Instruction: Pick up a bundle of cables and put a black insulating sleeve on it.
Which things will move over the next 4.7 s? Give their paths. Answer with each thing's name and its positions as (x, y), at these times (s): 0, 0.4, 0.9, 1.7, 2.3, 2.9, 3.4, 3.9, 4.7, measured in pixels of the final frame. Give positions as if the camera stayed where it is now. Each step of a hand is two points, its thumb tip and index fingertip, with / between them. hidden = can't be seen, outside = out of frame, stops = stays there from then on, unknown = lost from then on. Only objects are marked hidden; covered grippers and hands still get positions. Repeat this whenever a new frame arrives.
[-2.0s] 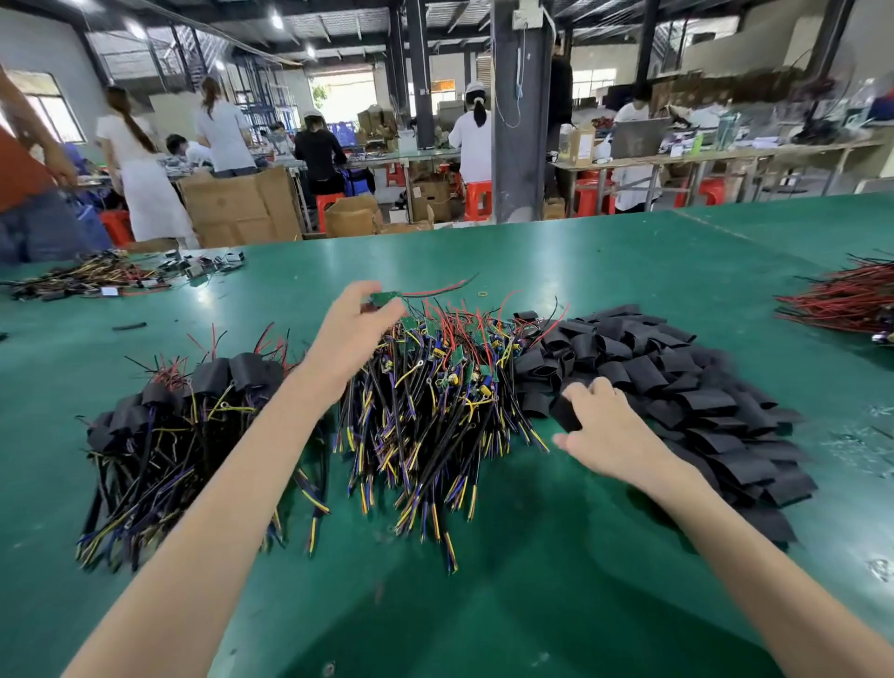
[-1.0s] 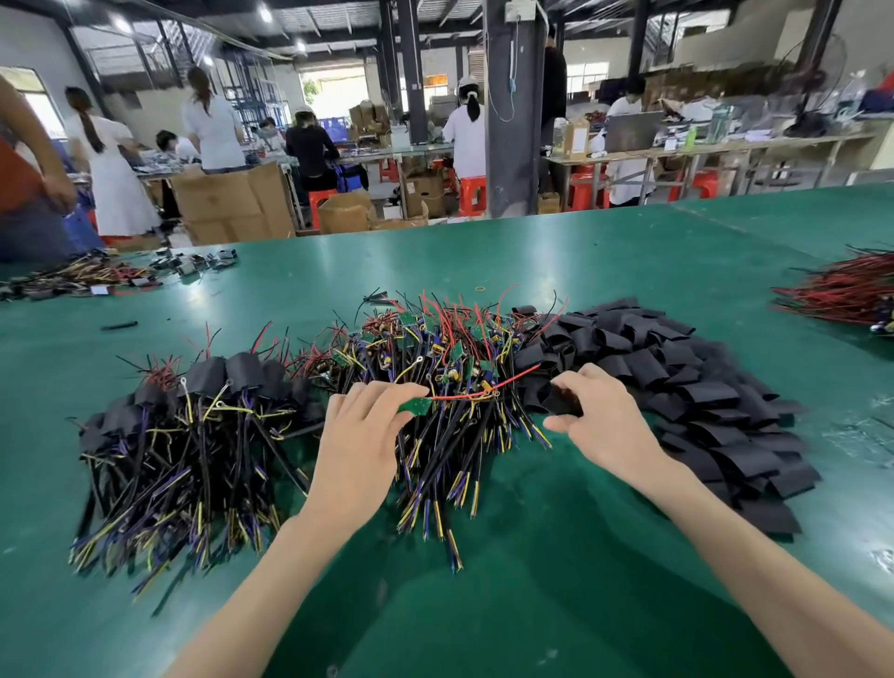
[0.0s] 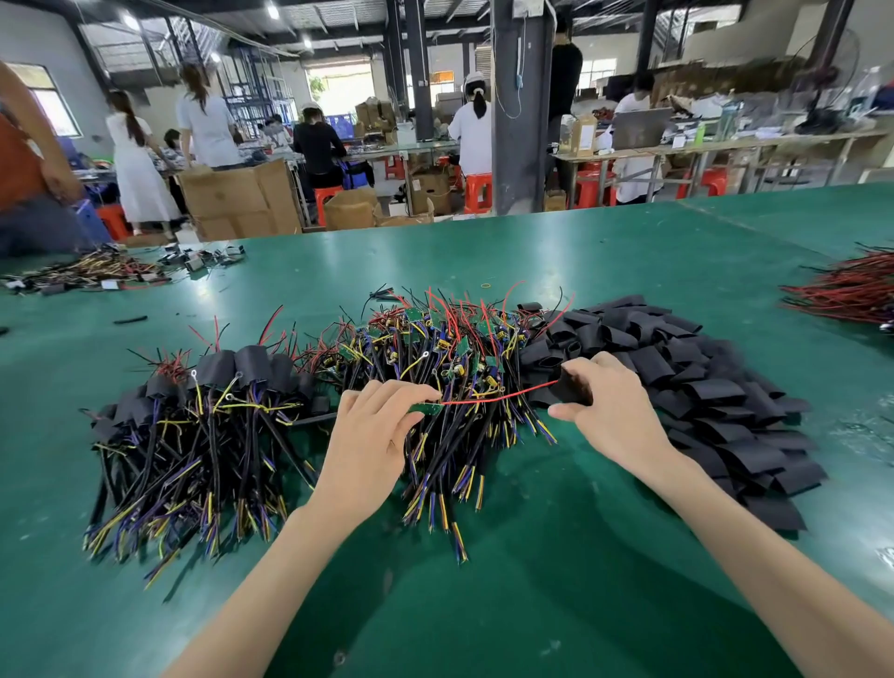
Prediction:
cable bundle with green circuit board and red lead: (426, 407) (423, 403) (416, 401) (413, 400) (405, 394) (451, 417) (433, 412) (423, 408) (440, 421)
black insulating sleeve: (570, 389) (557, 391) (562, 383) (558, 377) (567, 360) (520, 387) (543, 382) (508, 408) (520, 400)
left hand: (409, 413)/(430, 395) (403, 408)/(424, 389) (391, 414)/(422, 389) (385, 412)/(415, 389) (390, 400)/(412, 379) (484, 430)/(484, 397) (448, 409)/(461, 397) (437, 404)/(452, 383) (448, 420)/(470, 401)
right hand: (549, 407)/(557, 371) (553, 414)/(541, 374) (545, 407)/(540, 361) (542, 405)/(538, 359) (543, 380)/(542, 357) (535, 385)/(488, 372) (522, 410)/(520, 374) (508, 407)/(475, 408) (507, 430)/(499, 384)

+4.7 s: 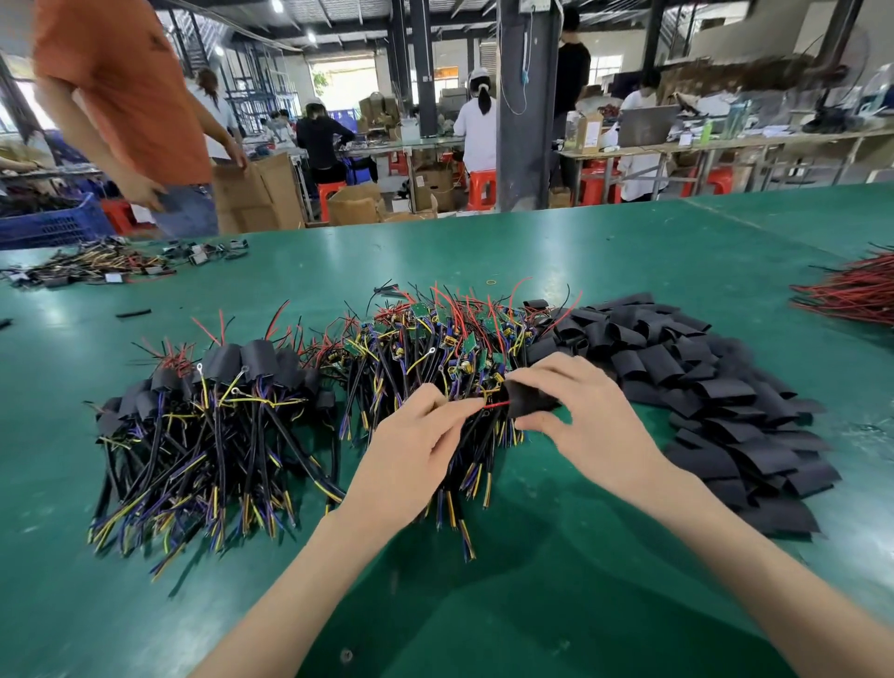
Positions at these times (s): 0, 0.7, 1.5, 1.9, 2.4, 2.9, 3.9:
cable bundle with green circuit board and red lead: (447, 417) (435, 458) (422, 396) (445, 409) (476, 419) (477, 428) (470, 416)
black insulating sleeve: (528, 397) (524, 413) (559, 373) (546, 402) (524, 415) (514, 428) (492, 412)
left hand: (455, 416)/(478, 397) (482, 472)/(474, 413) (418, 412)/(430, 396) (445, 410)/(464, 390) (473, 430)/(479, 402) (471, 435)/(482, 408) (457, 423)/(467, 407)
right hand: (515, 427)/(507, 380) (556, 435)/(529, 419) (579, 389)/(555, 380) (530, 415)/(534, 358) (505, 449)/(497, 392) (494, 459)/(487, 408) (485, 445)/(486, 374)

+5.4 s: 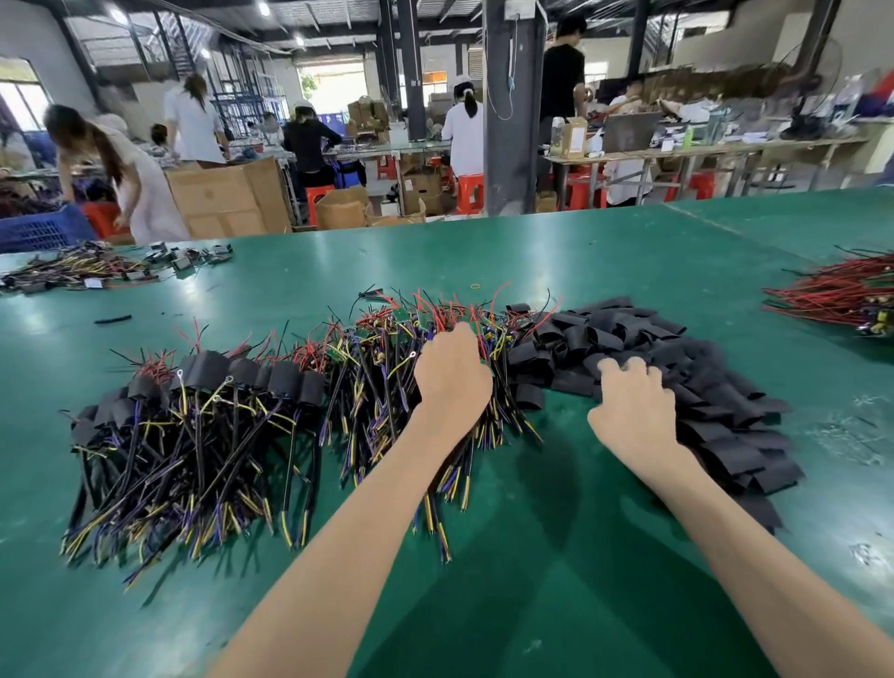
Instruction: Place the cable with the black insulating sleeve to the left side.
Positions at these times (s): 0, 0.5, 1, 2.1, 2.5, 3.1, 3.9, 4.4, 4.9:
cable bundle with green circuit board and red lead: (450, 343) (373, 261) (382, 378) (392, 407) (428, 418) (447, 415) (453, 428) (443, 435) (444, 438)
black insulating sleeve: (622, 366) (550, 403) (547, 417) (529, 381) (491, 407) (478, 415) (481, 425) (469, 435) (470, 438)
left hand: (465, 356)/(465, 341) (395, 249)/(402, 270) (398, 378)/(403, 374) (407, 400)/(417, 407) (420, 440)/(447, 387) (435, 416)/(440, 406) (442, 429)/(446, 428) (451, 435)/(442, 434) (449, 442)/(441, 429)
right hand: (610, 405)/(610, 376) (534, 395)/(525, 393) (545, 422)/(527, 397) (529, 396)/(515, 362) (497, 431)/(480, 394) (478, 436)/(470, 392) (474, 444)/(460, 404) (473, 455)/(457, 417) (467, 457)/(451, 417)

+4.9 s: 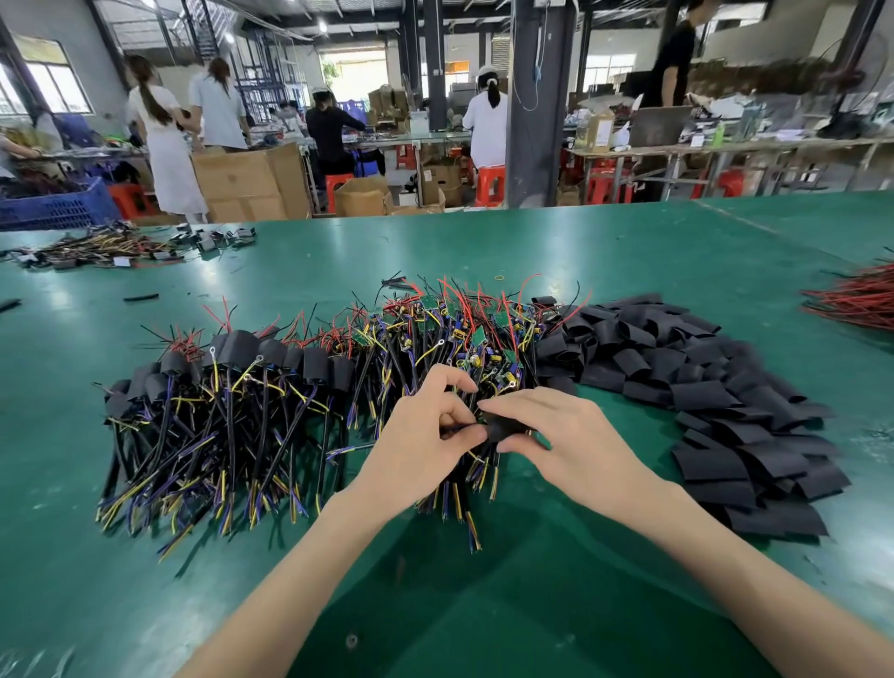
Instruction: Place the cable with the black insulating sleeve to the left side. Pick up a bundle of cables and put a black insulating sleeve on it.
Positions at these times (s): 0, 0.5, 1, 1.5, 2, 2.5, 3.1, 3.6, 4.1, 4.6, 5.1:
cable bundle with green circuit board and red lead: (475, 425) (471, 426) (251, 379) hidden hidden hidden hidden hidden hidden hidden hidden
black insulating sleeve: (501, 426) (495, 427) (243, 343) hidden hidden hidden hidden hidden hidden hidden hidden
cable bundle with green circuit board and red lead: hidden hidden hidden hidden hidden hidden (376, 287) (376, 197) (393, 339) (391, 340) (403, 370)
black insulating sleeve: hidden hidden hidden hidden hidden hidden hidden (600, 382) (565, 371) (547, 379) (589, 347)
left hand: (479, 430)/(473, 416) (479, 427)/(477, 394) (273, 368)/(273, 350) (317, 410)/(331, 391) (362, 378)/(351, 385) (373, 391)/(361, 413) (383, 287)/(374, 303) (397, 192)/(397, 190) (399, 339)/(402, 326) (396, 343)/(401, 331) (418, 372)/(422, 360)
right hand: (498, 445)/(483, 405) (495, 446)/(479, 399) (507, 422)/(496, 364) (521, 421)/(508, 371) (579, 404)/(580, 372) (597, 408)/(602, 381) (623, 401)/(623, 367) (593, 394)/(595, 375) (579, 402)/(560, 381) (539, 393)/(531, 362) (597, 337)/(570, 336)

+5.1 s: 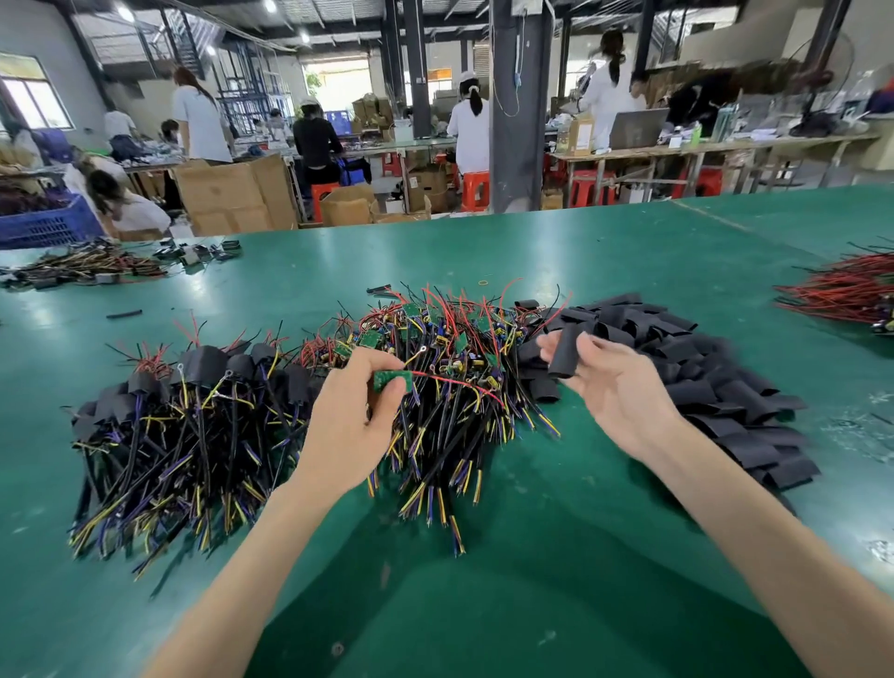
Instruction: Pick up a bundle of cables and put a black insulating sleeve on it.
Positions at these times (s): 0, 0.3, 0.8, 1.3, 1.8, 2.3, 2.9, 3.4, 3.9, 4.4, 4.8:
cable bundle with green circuit board and red lead: (384, 380) (414, 388) (391, 391) (406, 399) (424, 414) (421, 411) (435, 421) (432, 417) (440, 396) (448, 407) (455, 415)
black insulating sleeve: (566, 351) (499, 448) (495, 457) (522, 385) (520, 394) (509, 410) (472, 415) (504, 404) (522, 380) (512, 398) (493, 411)
left hand: (399, 382)/(402, 369) (420, 389)/(426, 374) (464, 432)/(473, 426) (420, 391)/(428, 389) (449, 410)/(453, 409) (438, 409)/(442, 408) (449, 432)/(475, 390) (425, 437)/(418, 379) (425, 409)/(422, 375) (441, 405)/(445, 409) (441, 413)/(448, 413)
right hand: (573, 340)/(547, 340) (490, 441)/(465, 445) (484, 452)/(473, 457) (516, 394)/(504, 371) (508, 403)/(494, 374) (504, 418)/(481, 390) (511, 459)/(477, 412) (533, 428)/(496, 381) (538, 393)/(500, 344) (503, 426)/(487, 368) (481, 436)/(471, 383)

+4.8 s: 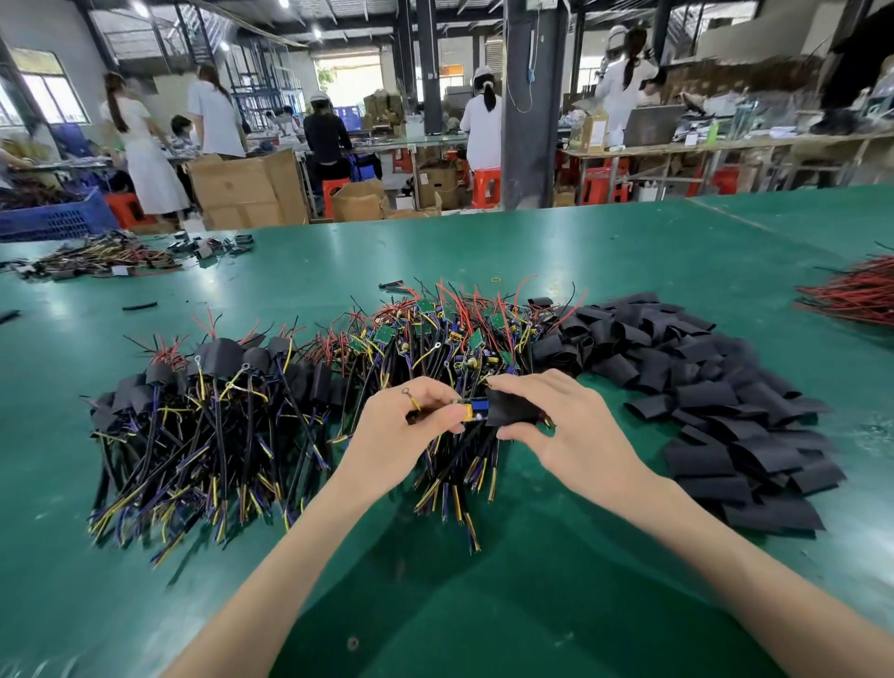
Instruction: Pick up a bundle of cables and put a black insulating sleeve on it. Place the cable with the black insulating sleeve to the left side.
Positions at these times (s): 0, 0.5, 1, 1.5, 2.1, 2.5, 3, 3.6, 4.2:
cable bundle with green circuit board and red lead: (474, 411) (477, 422) (465, 412) (250, 384) (268, 391) stops
black insulating sleeve: (511, 408) (508, 420) (486, 409) (258, 352) (274, 360) stops
cable bundle with green circuit board and red lead: hidden hidden hidden hidden (384, 331) (380, 237) (379, 351) (387, 380) (395, 386)
black insulating sleeve: hidden hidden hidden hidden (592, 388) (588, 417) (567, 389) (546, 392) (550, 378)
left hand: (457, 409)/(464, 409) (461, 422)/(472, 412) (450, 410)/(460, 383) (266, 389)/(252, 375) (382, 334)/(373, 333) (378, 239)/(378, 219) (411, 348)/(409, 342) (414, 374)/(418, 368) (422, 380)/(425, 374)
right hand: (497, 433)/(488, 379) (495, 441)/(481, 385) (482, 438)/(476, 365) (628, 413)/(649, 369) (592, 417)/(579, 384) (582, 431)/(580, 404) (551, 407)/(550, 370) (537, 415)/(529, 379) (539, 405)/(527, 362)

